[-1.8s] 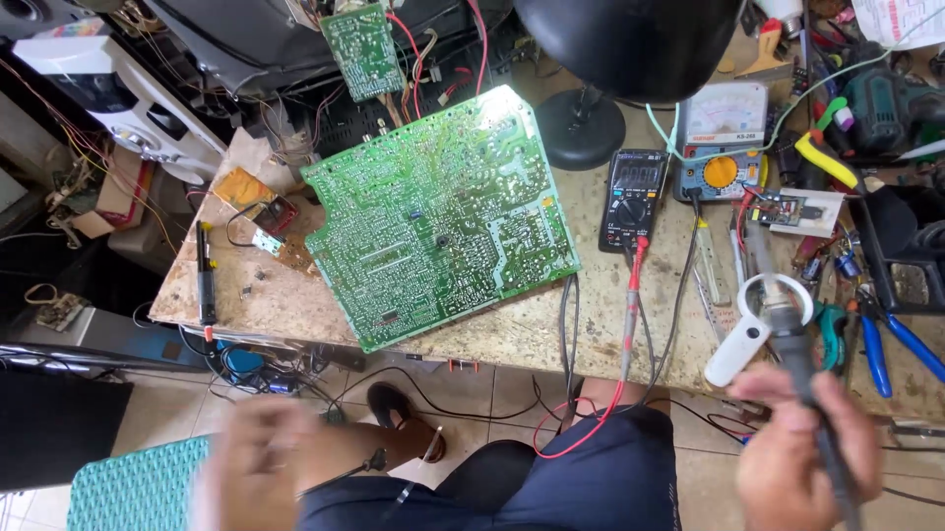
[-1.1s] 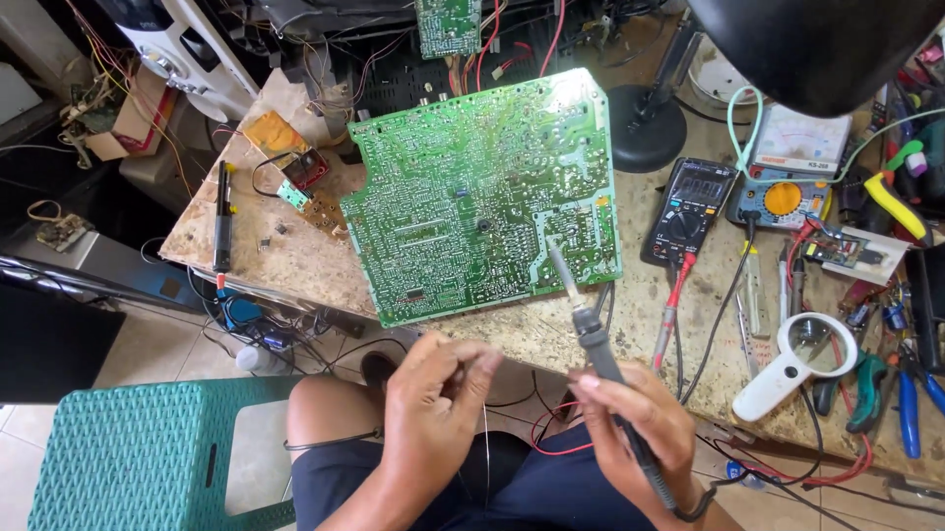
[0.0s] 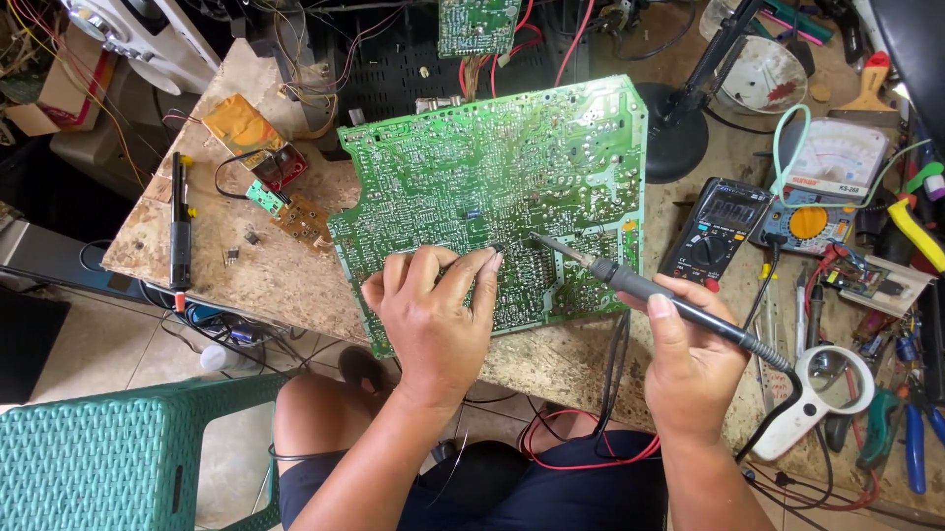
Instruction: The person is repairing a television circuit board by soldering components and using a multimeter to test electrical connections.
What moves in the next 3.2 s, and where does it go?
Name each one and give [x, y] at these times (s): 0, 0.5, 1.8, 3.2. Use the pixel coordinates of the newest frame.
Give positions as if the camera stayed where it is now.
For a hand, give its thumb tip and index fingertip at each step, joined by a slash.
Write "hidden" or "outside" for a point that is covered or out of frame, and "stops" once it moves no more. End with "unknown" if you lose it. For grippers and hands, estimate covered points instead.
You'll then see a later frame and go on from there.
soldering iron: [654, 295] [653, 293] [645, 335] [622, 336]
right hand: [656, 302]/[659, 283] [653, 302]/[656, 280] [645, 352]/[655, 330] [611, 350]/[618, 328]

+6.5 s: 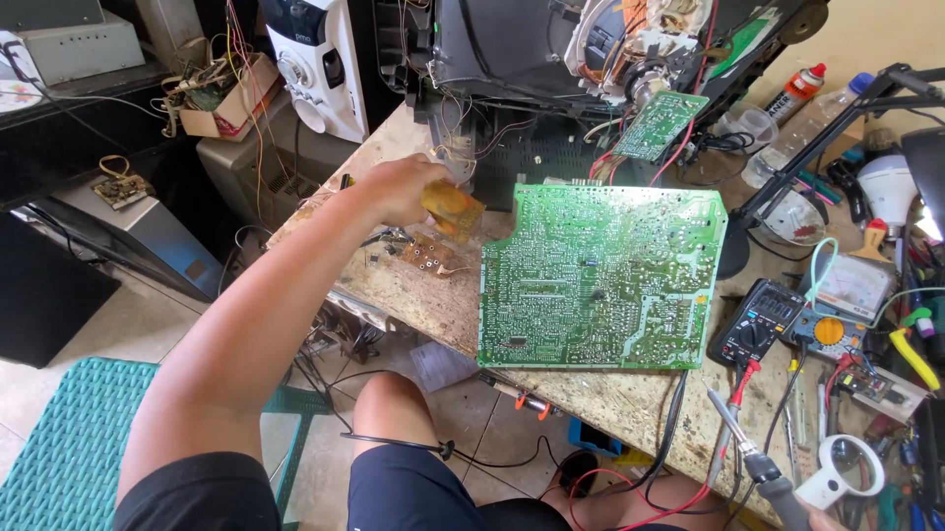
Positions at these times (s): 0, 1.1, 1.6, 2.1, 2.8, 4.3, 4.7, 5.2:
soldering iron: hidden hidden [740, 481] [784, 521] [587, 456] [689, 401] [752, 398] [728, 389]
yellow taped box: [452, 208] [384, 203] stops
thin red and black wire: hidden hidden hidden [358, 279] [418, 331] [483, 308] [514, 288] [525, 285]
left hand: [428, 220]/[446, 184] [297, 197]/[267, 155] [341, 275]/[333, 243] [388, 350]/[370, 337] [419, 368]/[435, 370] [603, 393]/[607, 390] [633, 330]/[632, 323] [637, 304]/[636, 300]

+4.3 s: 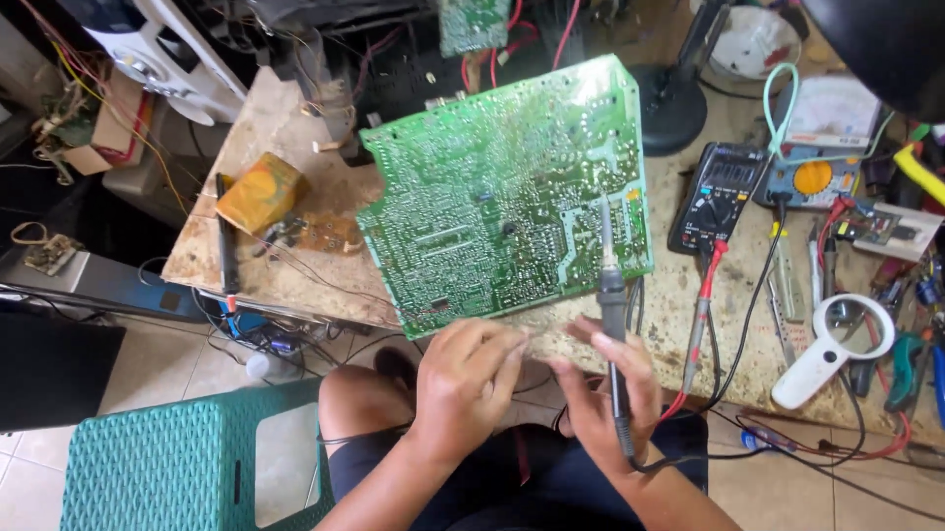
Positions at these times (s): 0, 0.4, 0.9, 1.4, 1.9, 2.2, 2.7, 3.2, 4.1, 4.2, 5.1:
soldering iron: [614, 327] [704, 289] [684, 277] [664, 269] [656, 268] [655, 268] [669, 277] [705, 292] [714, 274] [705, 268] [654, 253]
left hand: [519, 343]/[522, 339] [542, 261]/[539, 253] [542, 228]/[541, 223] [539, 222]/[537, 220] [537, 221]/[535, 220] [536, 222]/[534, 220] [535, 221]/[533, 221] [538, 234]/[541, 217] [524, 224]/[524, 214] stops
right hand: [566, 362]/[594, 345] [692, 326]/[709, 290] [664, 304]/[678, 281] [647, 294]/[661, 273] [644, 293]/[656, 273] [643, 293]/[654, 271] [656, 301]/[673, 280] [703, 318]/[721, 298] [708, 300]/[726, 277] [692, 293]/[713, 269] [639, 276]/[650, 256]

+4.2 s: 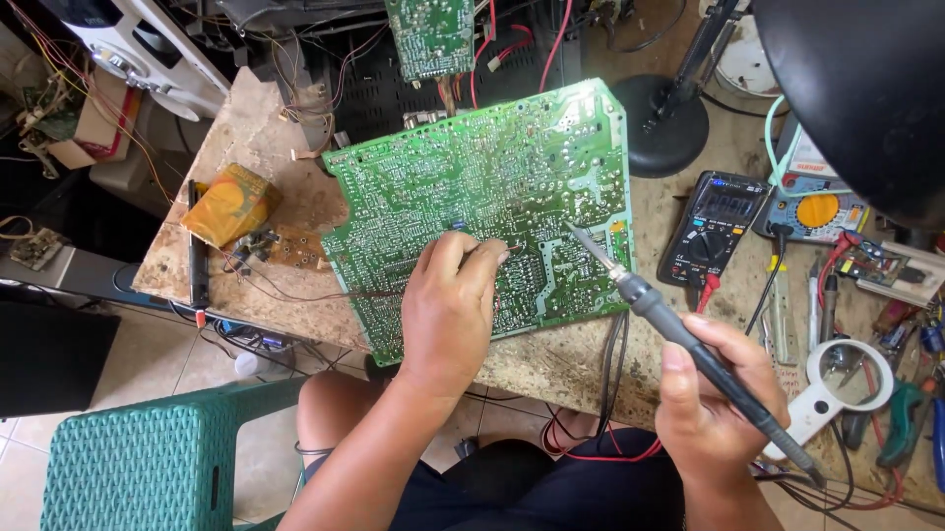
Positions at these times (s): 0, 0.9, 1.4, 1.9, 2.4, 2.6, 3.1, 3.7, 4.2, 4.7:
soldering iron: [682, 338] [628, 316] [626, 315] [627, 313] [651, 324] [708, 342] outside outside outside hidden
thin red and black wire: [347, 294] [348, 297] [351, 297] [353, 296] [350, 295] [351, 295] [331, 291] [313, 284] [412, 268] [412, 268]
left hand: [494, 257]/[498, 245] [499, 252]/[500, 248] [498, 252]/[500, 246] [494, 254]/[498, 245] [494, 253]/[498, 245] [494, 254]/[499, 245] [499, 254]/[507, 245] [504, 250]/[500, 240] [470, 308]/[446, 284] [334, 470]/[309, 451]
right hand: [673, 351]/[698, 324] [617, 326]/[632, 303] [619, 325]/[633, 304] [623, 321]/[632, 301] [644, 339]/[660, 314] [713, 363]/[735, 340] outside outside [858, 421]/[865, 399] [671, 380]/[681, 360]

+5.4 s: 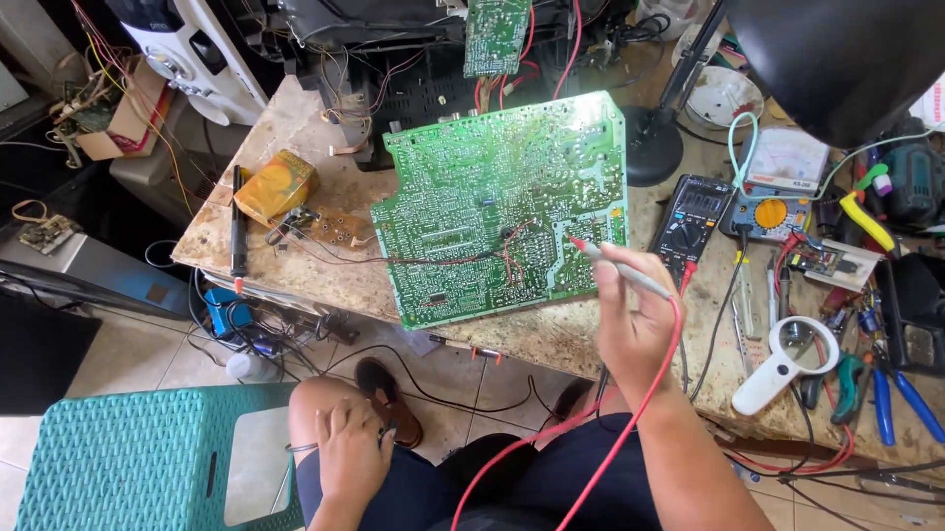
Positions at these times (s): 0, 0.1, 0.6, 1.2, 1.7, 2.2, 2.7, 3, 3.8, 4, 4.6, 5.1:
red multimeter probe: [620, 267] [614, 262] [596, 253] [591, 250] [591, 248] [585, 253] [586, 251] stops
yellow taped box: [275, 187] [275, 187] [275, 187] [275, 187] [275, 187] [296, 178] [299, 143] [323, 134] [355, 153] [383, 170] [371, 163] [371, 163]
black power plug with cord: [384, 432] [384, 429] [389, 412] [388, 411] [301, 374] [298, 147] [268, 100] [300, 93] [353, 136] [377, 148] [159, 175] [280, 327]
left hand: [392, 434]/[377, 419] [393, 433]/[377, 415] [392, 423]/[380, 418] [390, 422]/[377, 417] [291, 385]/[290, 379] [320, 197]/[257, 167] [304, 170]/[263, 128] [318, 162]/[299, 122] [364, 177]/[326, 145] [386, 193]/[345, 154] [130, 183]/[135, 209] [261, 336]/[252, 333]
right hand: [604, 272]/[602, 250] [599, 256]/[595, 240] [588, 249]/[581, 240] [582, 249]/[575, 241] [581, 248]/[570, 246] [576, 256]/[566, 250] [575, 252]/[567, 247] [573, 252]/[563, 249] [571, 247]/[563, 247] [572, 250]/[563, 246] [577, 247]/[569, 242] [575, 243]/[571, 238]

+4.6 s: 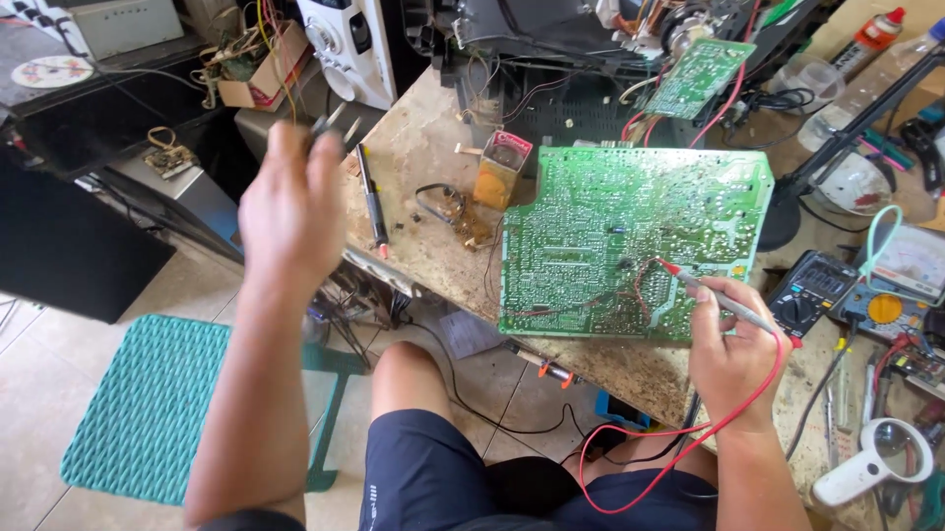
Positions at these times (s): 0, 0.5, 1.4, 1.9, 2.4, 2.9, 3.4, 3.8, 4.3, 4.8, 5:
black power plug with cord: [325, 136] [355, 298] [353, 290] [366, 280] [367, 277] [367, 277] [363, 275] [362, 278] [346, 301] [442, 430] hidden
left hand: [337, 140]/[322, 163] [355, 302]/[344, 297] [362, 289]/[355, 286] [370, 283]/[360, 282] [371, 285]/[363, 282] [369, 283]/[362, 278] [370, 280]/[364, 282] [371, 280]/[364, 278] [360, 303]/[356, 301] [456, 446]/[443, 414] [446, 341]/[437, 319]

